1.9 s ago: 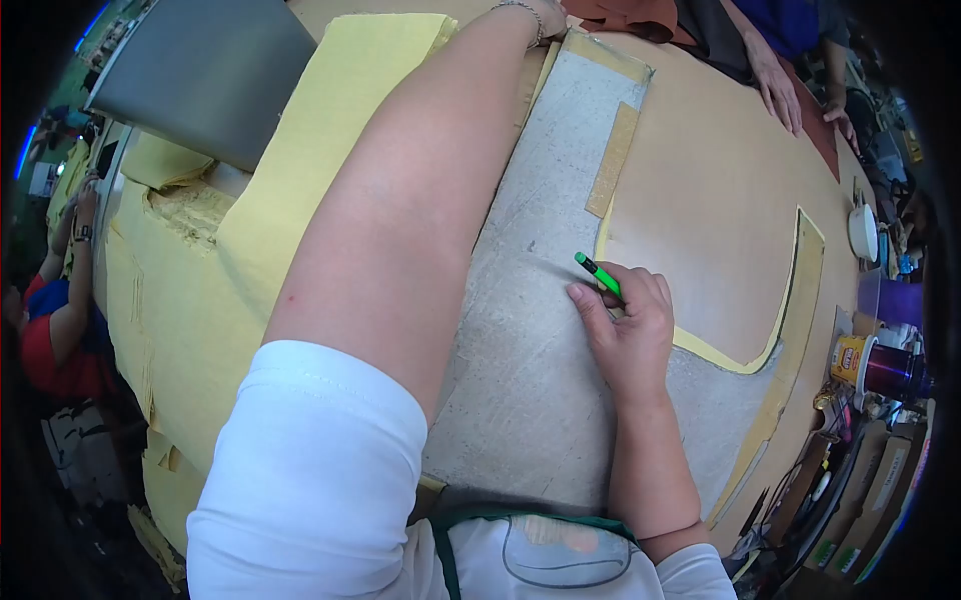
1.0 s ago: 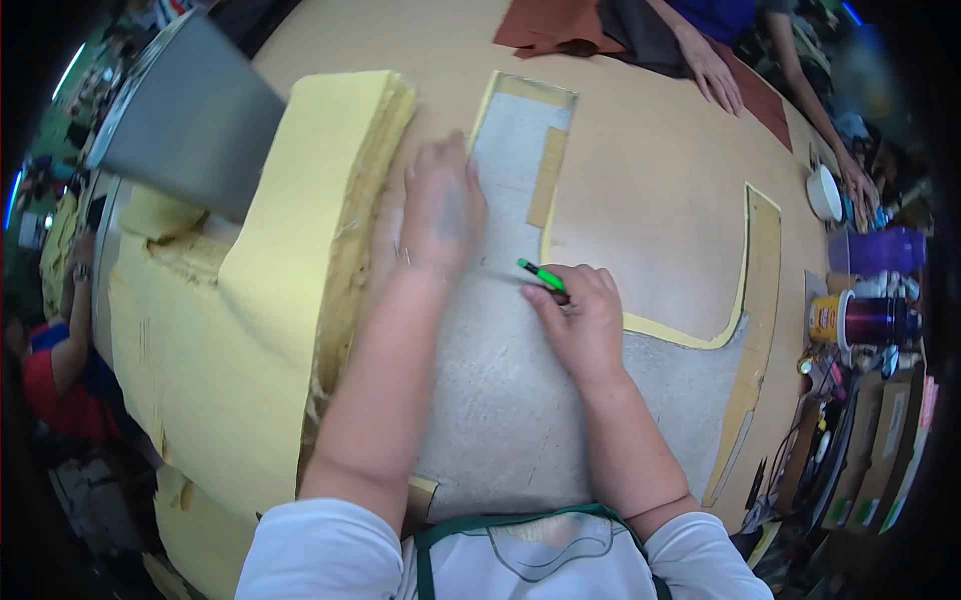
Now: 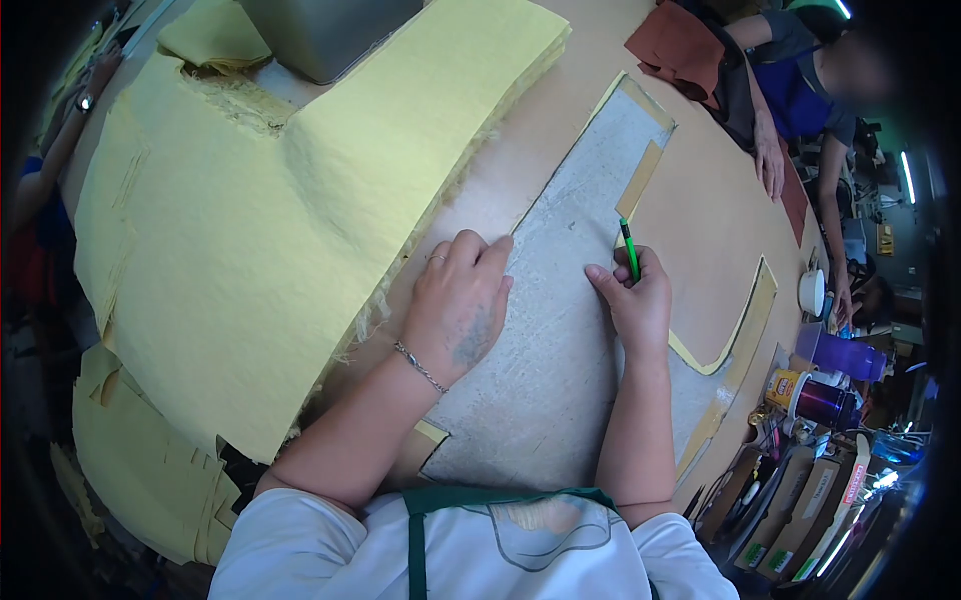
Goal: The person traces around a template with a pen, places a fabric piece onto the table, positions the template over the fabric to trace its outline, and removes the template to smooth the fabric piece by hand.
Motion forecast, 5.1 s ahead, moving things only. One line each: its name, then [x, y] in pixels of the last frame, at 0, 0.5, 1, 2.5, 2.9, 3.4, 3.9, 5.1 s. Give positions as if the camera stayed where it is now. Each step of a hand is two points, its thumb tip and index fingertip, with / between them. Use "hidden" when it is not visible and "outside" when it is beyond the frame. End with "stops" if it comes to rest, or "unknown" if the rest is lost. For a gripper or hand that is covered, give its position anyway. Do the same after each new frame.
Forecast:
green pen: [631, 252] [640, 230] [671, 103] [706, 148] [703, 171] [704, 175] [704, 175] [708, 194]
grey U-shaped template with taped edges: [571, 382] [577, 373] [583, 373] [583, 375] [574, 366] [579, 359] [570, 367] [594, 381]
left hand: [503, 281]/[507, 247] [504, 286]/[506, 246] [507, 289]/[506, 242] [608, 72]/[589, 73] [641, 53]/[620, 60] [642, 54]/[627, 54] [626, 60]/[623, 52] [643, 166]/[628, 119]
right hand: [592, 271]/[616, 263] [619, 237]/[634, 228] [656, 114]/[661, 111] [682, 156]/[680, 149] [686, 163]/[682, 153] [688, 166]/[684, 154] [688, 167]/[682, 155] [720, 179]/[693, 174]

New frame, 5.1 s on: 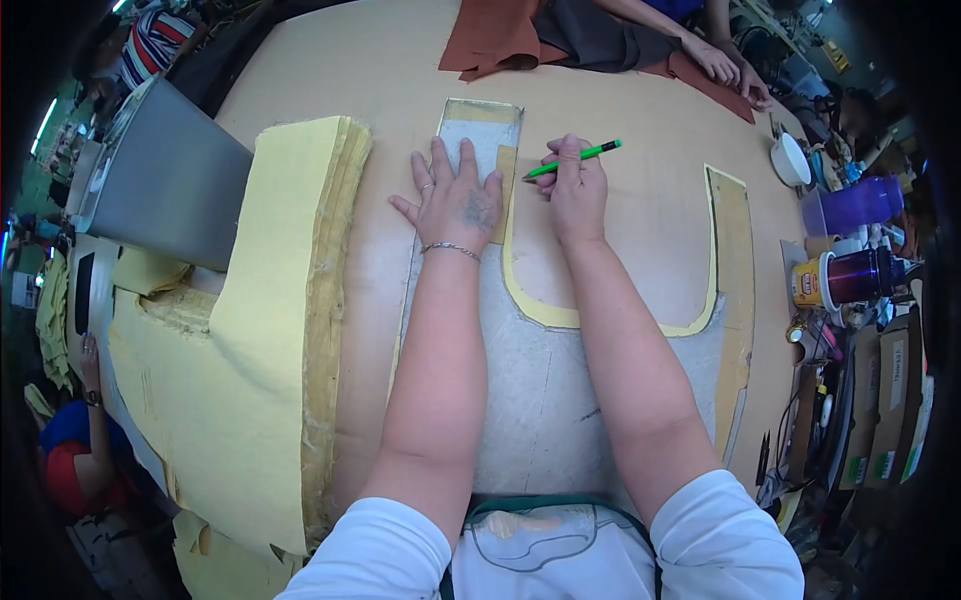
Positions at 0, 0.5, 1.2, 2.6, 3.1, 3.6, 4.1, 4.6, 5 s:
green pen: [572, 159] [552, 165] [633, 320] [565, 87] [575, 227] [570, 315] [743, 295] [792, 191] [658, 251]
right hand: [569, 136]/[549, 150] [525, 157]/[531, 162] [598, 329]/[609, 322] [552, 86]/[560, 89] [546, 223]/[549, 225] [548, 324]/[559, 312] [726, 303]/[732, 304] [784, 181]/[774, 187] [634, 240]/[624, 250]

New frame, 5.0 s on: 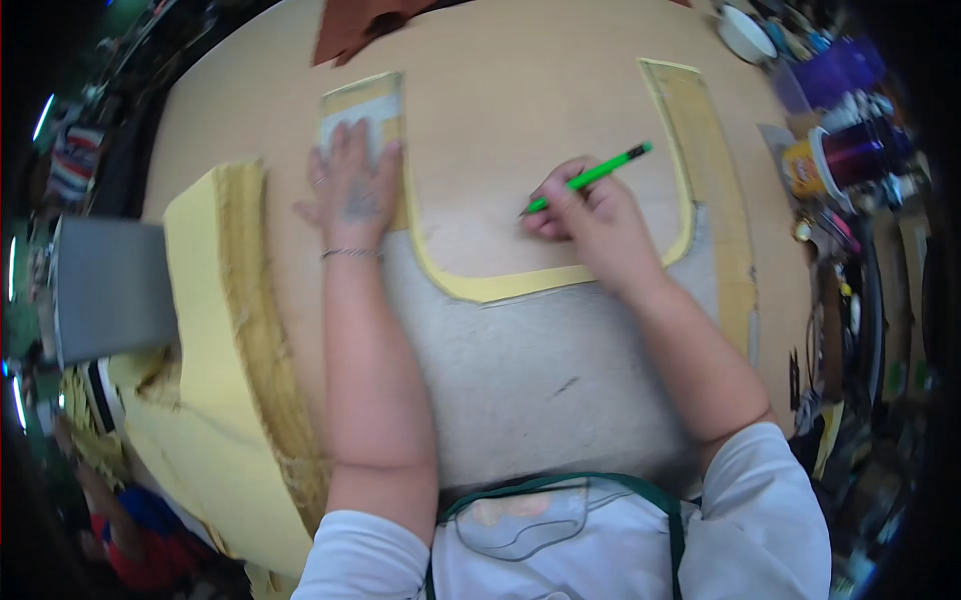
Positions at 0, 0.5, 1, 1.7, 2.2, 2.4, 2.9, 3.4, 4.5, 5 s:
green pen: [586, 178] [442, 183] [692, 243] [716, 153] [691, 79] [675, 50] [715, 94] [679, 54] [755, 182] [552, 229]
right hand: [549, 175]/[544, 190] [403, 200]/[415, 199] [653, 266]/[659, 255] [694, 172]/[698, 172] [668, 92]/[668, 91] [657, 59]/[657, 61] [690, 82]/[688, 85] [653, 53]/[659, 57] [736, 168]/[733, 170] [519, 257]/[523, 249]

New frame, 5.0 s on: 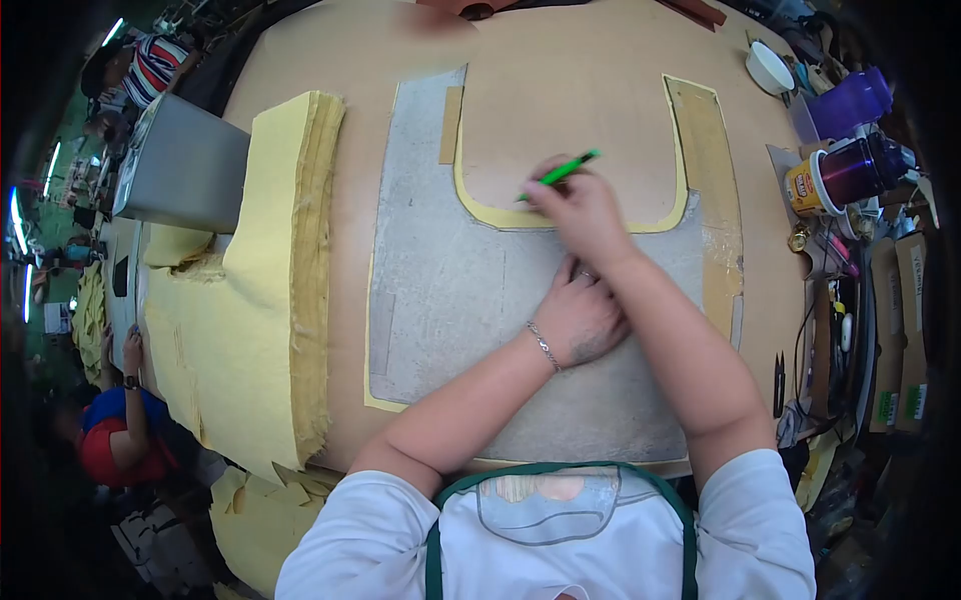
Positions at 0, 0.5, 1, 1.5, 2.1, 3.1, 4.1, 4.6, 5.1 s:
green pen: [559, 174] [483, 186] [715, 197] [704, 130] [715, 72] [738, 81] [764, 145] [762, 172] [775, 260]
left hand: [629, 322]/[634, 275] [631, 321]/[640, 269] [633, 321]/[641, 272] [699, 317]/[709, 267] [696, 246]/[696, 223] [707, 145]/[692, 102] [710, 155]/[694, 101] [729, 262]/[726, 223] [718, 295]/[717, 236]
right hand: [531, 189]/[536, 187] [467, 208]/[477, 200] [692, 210]/[698, 208] [690, 146]/[698, 147] [700, 61]/[694, 69] [721, 78]/[726, 83] [742, 137]/[746, 143] [750, 167]/[751, 170] [762, 255]/[764, 259]

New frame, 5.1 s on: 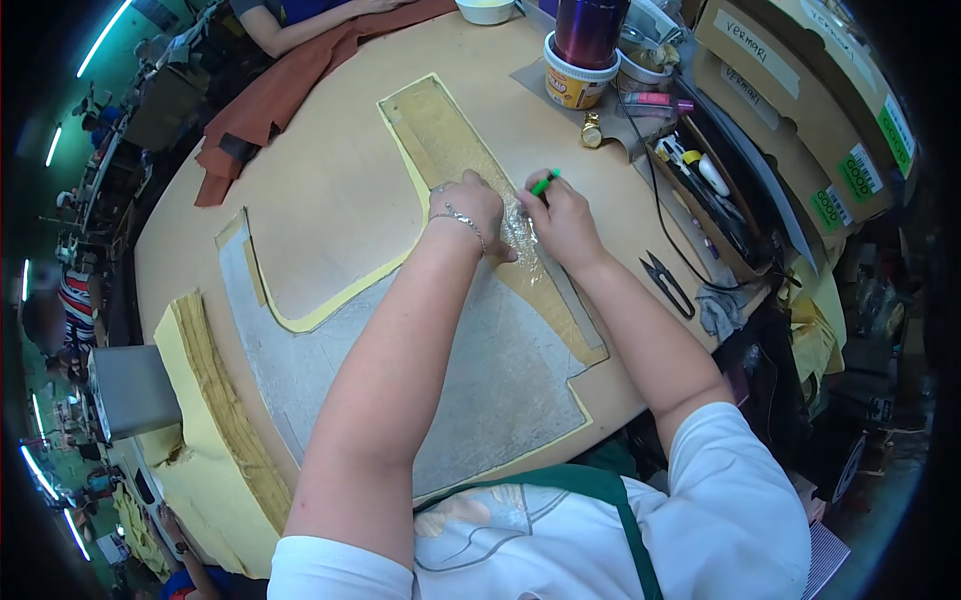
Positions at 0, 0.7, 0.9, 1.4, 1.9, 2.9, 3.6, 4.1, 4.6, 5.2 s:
green pen: [544, 183] [562, 213] [562, 208] [588, 243] [653, 372] [539, 377] [538, 375] [539, 417] [542, 439] [547, 436]
grey U-shaped template with taped edges: [353, 357] [353, 357] [353, 357] [353, 357] [353, 357] [367, 410] [370, 409] stops
left hand: [507, 260]/[480, 208] [546, 308]/[521, 241] [567, 361]/[540, 272] [565, 364]/[543, 274] [562, 362]/[541, 280] [276, 464]/[269, 462] [285, 460]/[267, 461] [290, 461]/[272, 463] stops
right hand: [522, 193]/[533, 191] [539, 224]/[549, 219] [540, 222]/[550, 217] [560, 251]/[570, 247] [626, 387]/[633, 382] [546, 396]/[559, 368] [541, 401]/[557, 363] [549, 435]/[558, 402] [558, 442]/[560, 409] [556, 440]/[561, 410]

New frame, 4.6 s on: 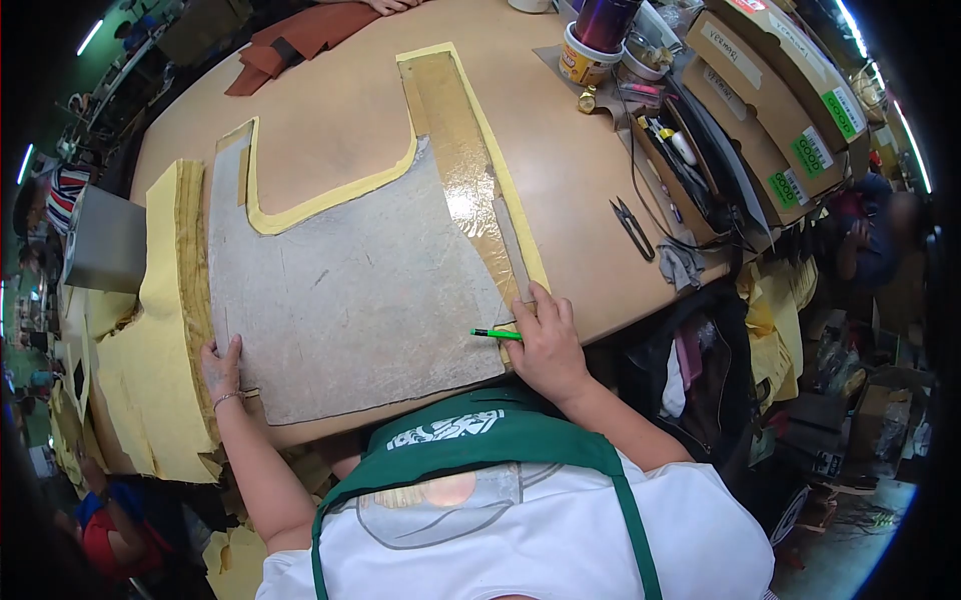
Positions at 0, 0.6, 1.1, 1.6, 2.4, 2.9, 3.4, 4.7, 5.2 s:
green pen: [499, 333] [503, 329] [504, 323] [504, 317] [503, 313] stops
left hand: [237, 336]/[218, 340] [239, 338]/[221, 342] [242, 333]/[223, 342] [242, 327]/[221, 335] [242, 321]/[219, 332] stops
right hand: [513, 341]/[521, 302] [512, 337]/[522, 302] [514, 328]/[527, 296] [517, 325]/[528, 292] [514, 320]/[527, 284] stops

